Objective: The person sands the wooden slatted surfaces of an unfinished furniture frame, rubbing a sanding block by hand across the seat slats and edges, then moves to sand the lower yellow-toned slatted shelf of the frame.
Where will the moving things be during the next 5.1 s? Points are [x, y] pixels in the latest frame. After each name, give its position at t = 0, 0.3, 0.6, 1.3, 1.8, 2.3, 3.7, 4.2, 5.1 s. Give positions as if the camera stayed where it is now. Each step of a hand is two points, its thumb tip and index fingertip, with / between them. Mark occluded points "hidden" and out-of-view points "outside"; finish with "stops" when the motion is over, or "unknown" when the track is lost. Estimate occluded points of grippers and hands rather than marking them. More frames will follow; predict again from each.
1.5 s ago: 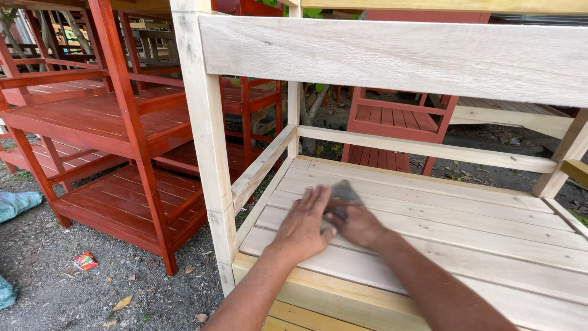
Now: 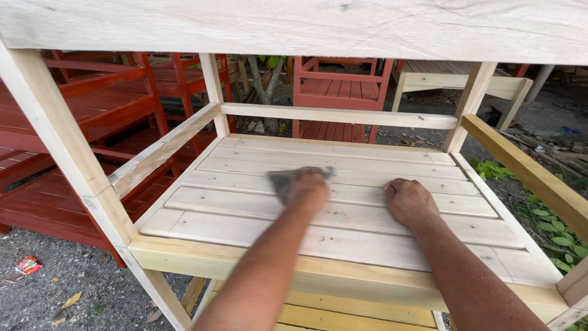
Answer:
grey sandpaper sheet: [294, 182] [274, 179] [303, 184] [274, 179] [294, 175] [282, 174] [274, 175] [281, 172] [274, 168]
left hand: [321, 188]/[317, 187] [301, 183]/[296, 175] [337, 184]/[335, 179] [300, 180]/[298, 185] [321, 179]/[325, 172] [313, 177]/[322, 170] [306, 186]/[306, 176] [309, 177]/[306, 164] [300, 173]/[294, 172]

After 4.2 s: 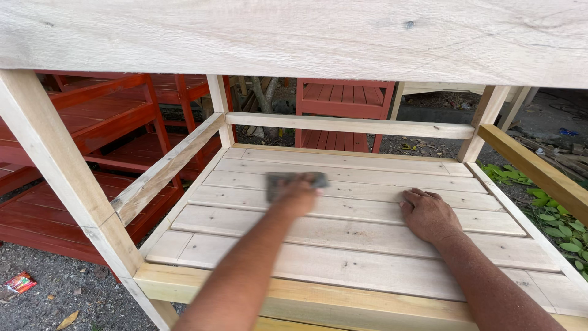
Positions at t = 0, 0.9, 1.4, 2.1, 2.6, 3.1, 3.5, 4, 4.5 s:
grey sandpaper sheet: [289, 184] [281, 179] [309, 179] [269, 175] [293, 175] [285, 175] [220, 164] [285, 166] [313, 168]
left hand: [319, 190]/[315, 176] [309, 185]/[302, 183] [335, 182]/[327, 172] [295, 177]/[285, 186] [322, 177]/[312, 167] [311, 177]/[304, 171] [245, 151]/[237, 152] [309, 166]/[303, 163] [339, 171]/[342, 163]

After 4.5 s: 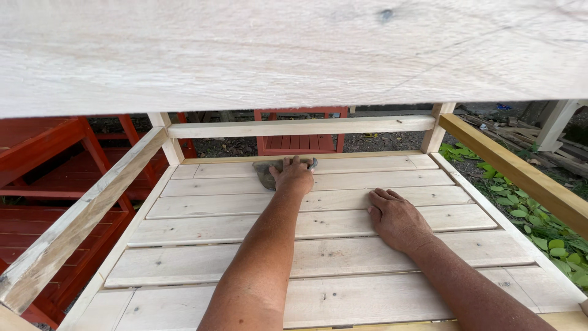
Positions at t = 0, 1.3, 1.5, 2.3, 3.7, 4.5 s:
grey sandpaper sheet: [277, 171] [263, 167] [341, 167] [349, 166] [316, 170] [340, 179]
left hand: [305, 171]/[307, 162] [294, 159]/[285, 169] [368, 170]/[358, 163] [380, 169]/[367, 161] [346, 171]/[336, 161] [371, 189]/[361, 175]
right hand: [373, 207]/[372, 196] [363, 214]/[365, 199] [360, 212]/[360, 199] [417, 219]/[418, 203] [415, 214]/[420, 199] [419, 206]/[422, 193]

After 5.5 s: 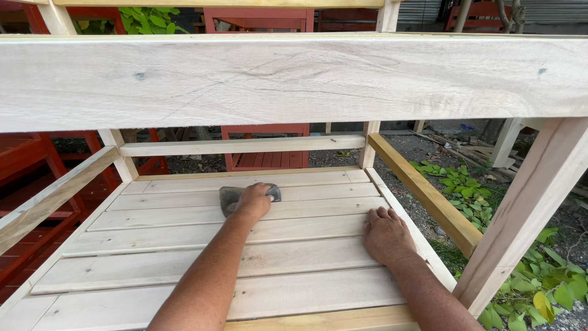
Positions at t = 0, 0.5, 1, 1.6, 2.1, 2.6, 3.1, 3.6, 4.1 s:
grey sandpaper sheet: [241, 198] [254, 196] [244, 198] [260, 197] [263, 198] [261, 197] [255, 196] [260, 199] [249, 202]
left hand: [271, 198]/[270, 191] [281, 200]/[290, 190] [273, 203]/[287, 197] [289, 201]/[297, 195] [290, 202]/[299, 198] [296, 198]/[298, 193] [288, 195]/[293, 193] [295, 193]/[300, 188] [290, 205]/[309, 176]

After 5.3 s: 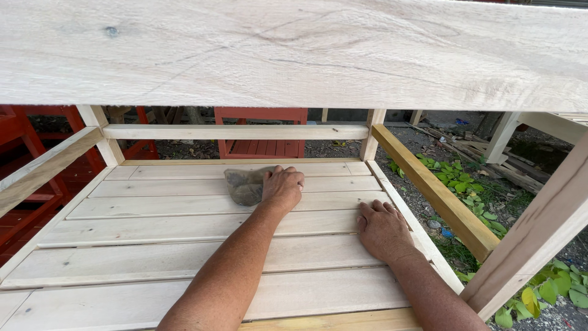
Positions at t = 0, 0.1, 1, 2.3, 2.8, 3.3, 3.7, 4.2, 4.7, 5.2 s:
grey sandpaper sheet: [250, 185] [250, 184] [285, 180] [316, 179] [319, 186] [350, 191] [353, 182] stops
left hand: [298, 189]/[302, 191] [300, 187]/[301, 189] [308, 193]/[310, 186] [341, 190]/[349, 185] [349, 193]/[355, 188] [378, 200]/[385, 197] [373, 199]/[381, 203] [369, 200]/[378, 206] [370, 200]/[380, 206] [370, 196]/[380, 202]
right hand: [361, 217]/[363, 205] [361, 217]/[363, 204] [360, 216]/[362, 205] [363, 218]/[362, 207] [397, 219]/[396, 208] [384, 219]/[375, 222] [387, 243]/[384, 239] [382, 246]/[378, 237] stops

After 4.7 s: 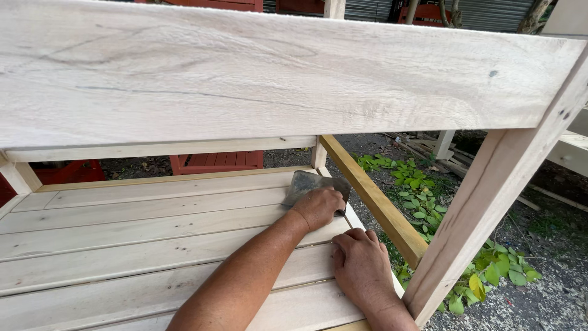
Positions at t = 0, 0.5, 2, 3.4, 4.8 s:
left hand: [330, 204]/[339, 209] [329, 201]/[339, 206] stops
right hand: [338, 248]/[336, 241] [339, 247]/[336, 241] [344, 243]/[341, 239] [340, 246]/[338, 237] [352, 261]/[342, 255]

